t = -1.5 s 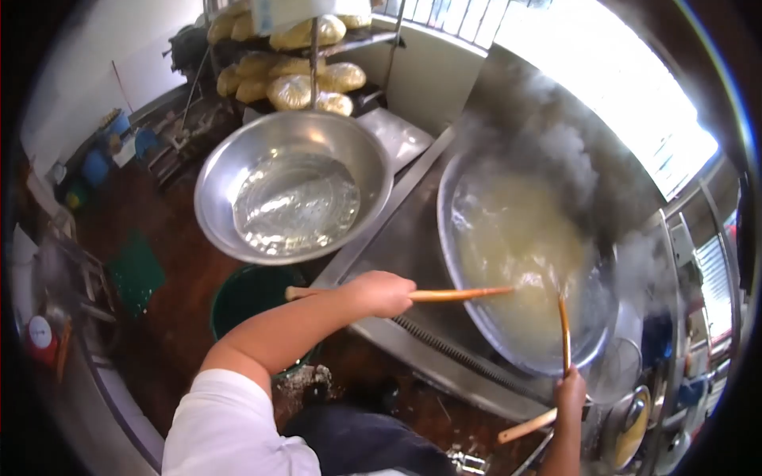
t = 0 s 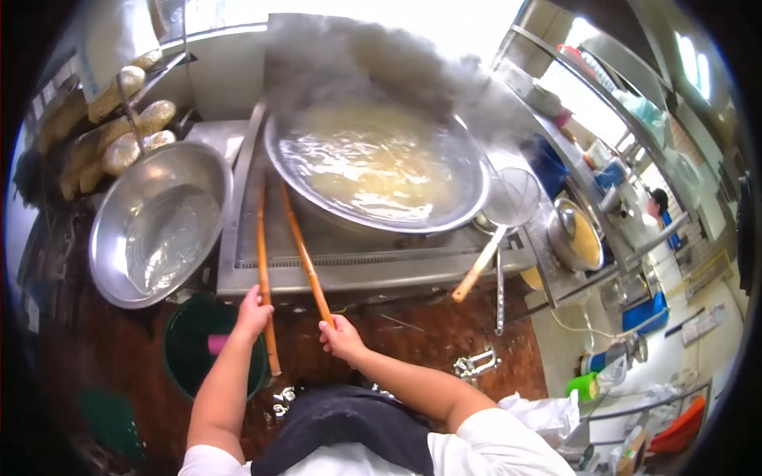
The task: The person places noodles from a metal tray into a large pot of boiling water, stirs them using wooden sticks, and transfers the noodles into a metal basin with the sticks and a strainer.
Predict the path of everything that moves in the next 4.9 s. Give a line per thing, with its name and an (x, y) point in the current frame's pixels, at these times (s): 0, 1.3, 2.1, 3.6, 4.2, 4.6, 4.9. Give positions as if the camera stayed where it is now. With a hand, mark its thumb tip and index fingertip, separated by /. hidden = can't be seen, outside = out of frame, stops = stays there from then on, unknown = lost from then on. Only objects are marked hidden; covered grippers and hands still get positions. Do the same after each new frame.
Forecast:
long wooden stick: (264, 276) (276, 277) (276, 277) (250, 202) (238, 205) (276, 131) (308, 148)
long wooden stick: (308, 264) (301, 267) (301, 267) (442, 215) (403, 194) (398, 176) (472, 176)
batch of yellow noodles: (375, 167) (375, 167) (375, 167) (375, 167) (375, 167) (366, 146) (376, 136)

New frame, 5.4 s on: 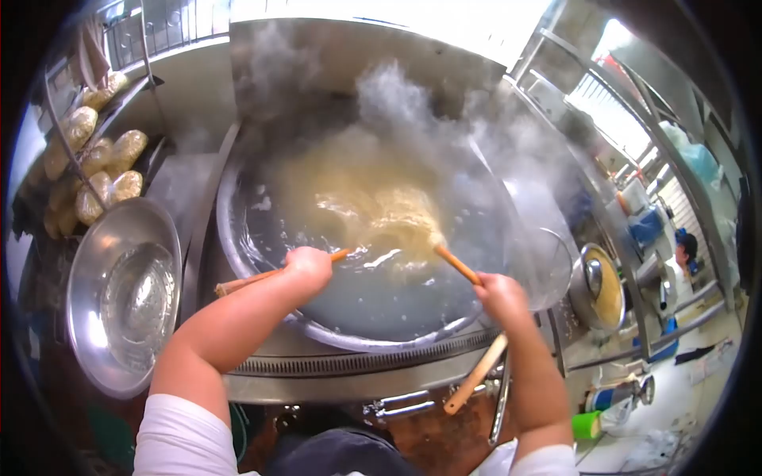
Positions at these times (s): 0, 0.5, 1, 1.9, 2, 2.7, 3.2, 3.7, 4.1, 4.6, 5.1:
long wooden stick: (286, 271) (252, 307) (170, 219) (303, 240) (299, 253) (249, 320) (200, 220) (300, 231) (293, 297) (180, 306) (143, 266)
long wooden stick: (472, 276) (459, 341) (421, 245) (466, 225) (444, 229) (449, 268) (409, 244) (540, 284) (419, 229) (475, 303) (380, 237)
batch of yellow noodles: (371, 205) (332, 215) (358, 214) (374, 219) (370, 225) (333, 221) (360, 224) (383, 229) (345, 217) (253, 264) (320, 225)
left hand: (318, 274)/(317, 267) (234, 326)/(233, 321) (152, 234)/(152, 237) (335, 234)/(334, 231) (331, 249)/(330, 244) (244, 323)/(244, 319) (180, 231)/(180, 233) (335, 231)/(332, 227) (315, 301)/(314, 298) (143, 334)/(149, 329) (121, 287)/(123, 284)
right hand: (481, 291)/(483, 286) (473, 388)/(472, 369) (419, 254)/(423, 246) (479, 238)/(484, 235) (456, 243)/(457, 240) (447, 283)/(450, 274) (413, 254)/(414, 250) (596, 315)/(592, 304) (424, 245)/(427, 245) (526, 379)/(519, 347) (372, 256)/(373, 247)

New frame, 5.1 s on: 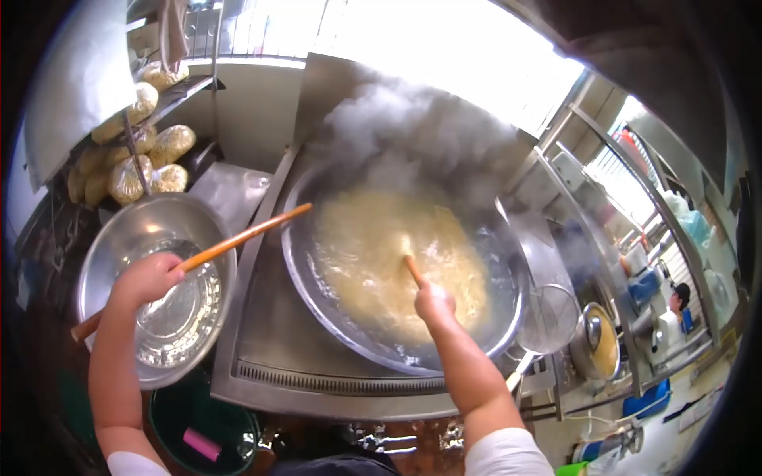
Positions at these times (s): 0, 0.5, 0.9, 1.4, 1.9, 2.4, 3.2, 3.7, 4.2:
long wooden stick: (193, 262) (331, 216) (360, 250) (328, 294) (276, 327) (287, 230) (360, 310) (260, 366) (227, 344)
long wooden stick: (419, 280) (528, 317) (516, 306) (506, 311) (497, 350) (446, 298) (507, 295) (479, 382) (520, 380)
batch of yellow noodles: (399, 259) (442, 253) (437, 267) (432, 260) (420, 253) (431, 260) (415, 251) (404, 264) (404, 264)
left hand: (183, 276)/(182, 274) (353, 222)/(350, 218) (384, 252)/(380, 251) (352, 302)/(349, 297) (267, 338)/(264, 333) (256, 252)/(254, 251) (392, 314)/(389, 311) (243, 385)/(246, 376) (193, 376)/(196, 371)
right hand: (422, 293)/(422, 286) (586, 362)/(581, 353) (531, 319)/(528, 316) (533, 348)/(532, 332) (512, 368)/(509, 358) (444, 308)/(446, 301) (522, 311)/(521, 307) (480, 425)/(476, 427) (540, 421)/(545, 418)

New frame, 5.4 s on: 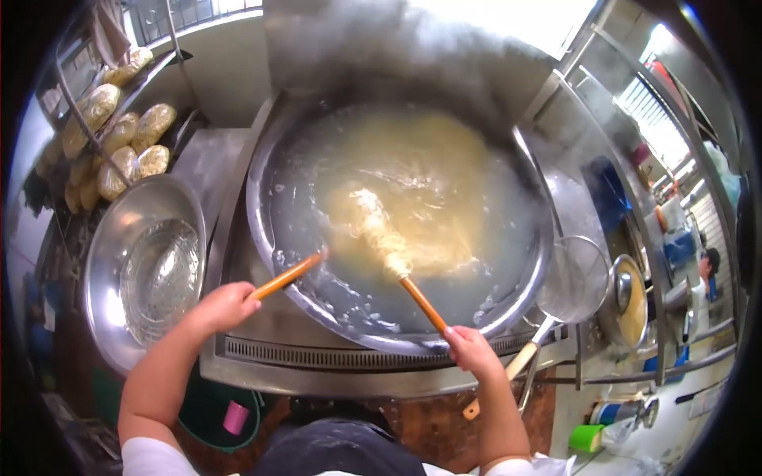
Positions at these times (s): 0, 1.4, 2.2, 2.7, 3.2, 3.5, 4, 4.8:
long wooden stick: (260, 293) (134, 297) (227, 409) (198, 442) (145, 345) (158, 289) (272, 312) (112, 351)
long wooden stick: (432, 315) (585, 344) (428, 299) (320, 314) (526, 394) (509, 348) (410, 308) (117, 310)
batch of yellow noodles: (405, 208) (380, 207) (380, 207) (380, 207) (380, 207) (380, 207) (344, 213) (147, 237)
left hand: (258, 306)/(253, 300) (112, 336)/(111, 314) (227, 435)/(232, 422) (200, 459)/(203, 448) (131, 369)/(133, 361) (174, 297)/(170, 292) (267, 327)/(268, 333) (116, 374)/(123, 370)
right hand: (447, 329)/(442, 342) (633, 394)/(644, 376) (474, 397)/(476, 388) (378, 391)/(381, 398) (550, 429)/(558, 429) (498, 353)/(511, 353) (426, 331)/(425, 339) (122, 331)/(151, 346)

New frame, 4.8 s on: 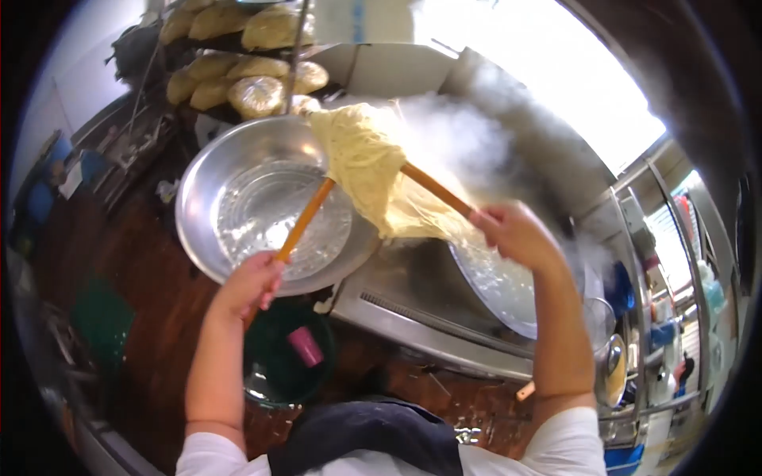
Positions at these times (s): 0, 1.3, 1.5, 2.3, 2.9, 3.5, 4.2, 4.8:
long wooden stick: (293, 240) (430, 175) (417, 217) (329, 244) (148, 277) (399, 157) (417, 224) (388, 216)
long wooden stick: (458, 205) (519, 298) (501, 283) (465, 237) (441, 270) (571, 327) (502, 287) (520, 236)
batch of yellow noodles: (371, 169) (458, 220) (448, 212) (386, 191) (388, 225) (471, 223) (441, 223) (412, 203)
left hand: (282, 265)/(287, 266) (458, 204)/(450, 200) (448, 232)/(440, 229) (326, 258)/(332, 264) (123, 305)/(121, 296) (395, 163)/(381, 157) (432, 235)/(421, 234) (381, 230)/(382, 235)
right hand: (470, 219)/(482, 238) (524, 304)/(522, 312) (505, 289)/(499, 295) (483, 262)/(484, 267) (450, 282)/(455, 279) (593, 352)/(590, 347) (507, 295)/(501, 297) (526, 254)/(522, 255)

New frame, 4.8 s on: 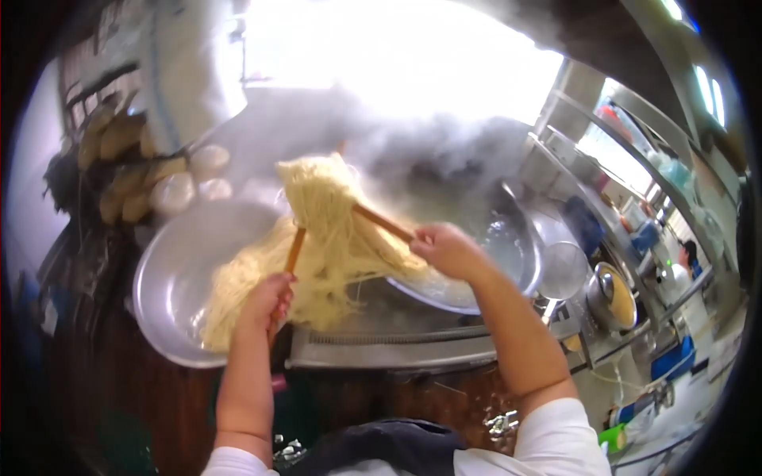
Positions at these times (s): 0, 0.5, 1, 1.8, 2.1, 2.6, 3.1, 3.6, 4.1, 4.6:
long wooden stick: (290, 264) (145, 376) (134, 279) (335, 259) (352, 279) (194, 298) (115, 385) (190, 289) (312, 211) (306, 257)
long wooden stick: (402, 233) (283, 251) (495, 261) (437, 276) (442, 272) (300, 245) (323, 263) (518, 289) (460, 274) (454, 208)
batch of yellow noodles: (312, 244) (241, 298) (305, 264) (329, 254) (310, 261) (244, 274) (248, 285) (248, 285) (300, 285) (284, 262)
left hand: (288, 279)/(293, 283) (150, 383)/(149, 389) (123, 301)/(126, 301) (351, 260)/(345, 264) (352, 280)/(355, 289) (193, 306)/(199, 311) (113, 399)/(112, 401) (177, 309)/(173, 305) (346, 223)/(340, 221) (298, 270)/(302, 277)
right hand: (413, 248)/(416, 249) (256, 267)/(261, 262) (532, 273)/(528, 268) (445, 286)/(440, 286) (450, 285)/(445, 282) (291, 249)/(295, 242) (340, 265)/(342, 257) (556, 309)/(551, 296) (467, 276)/(465, 278) (463, 214)/(461, 212)

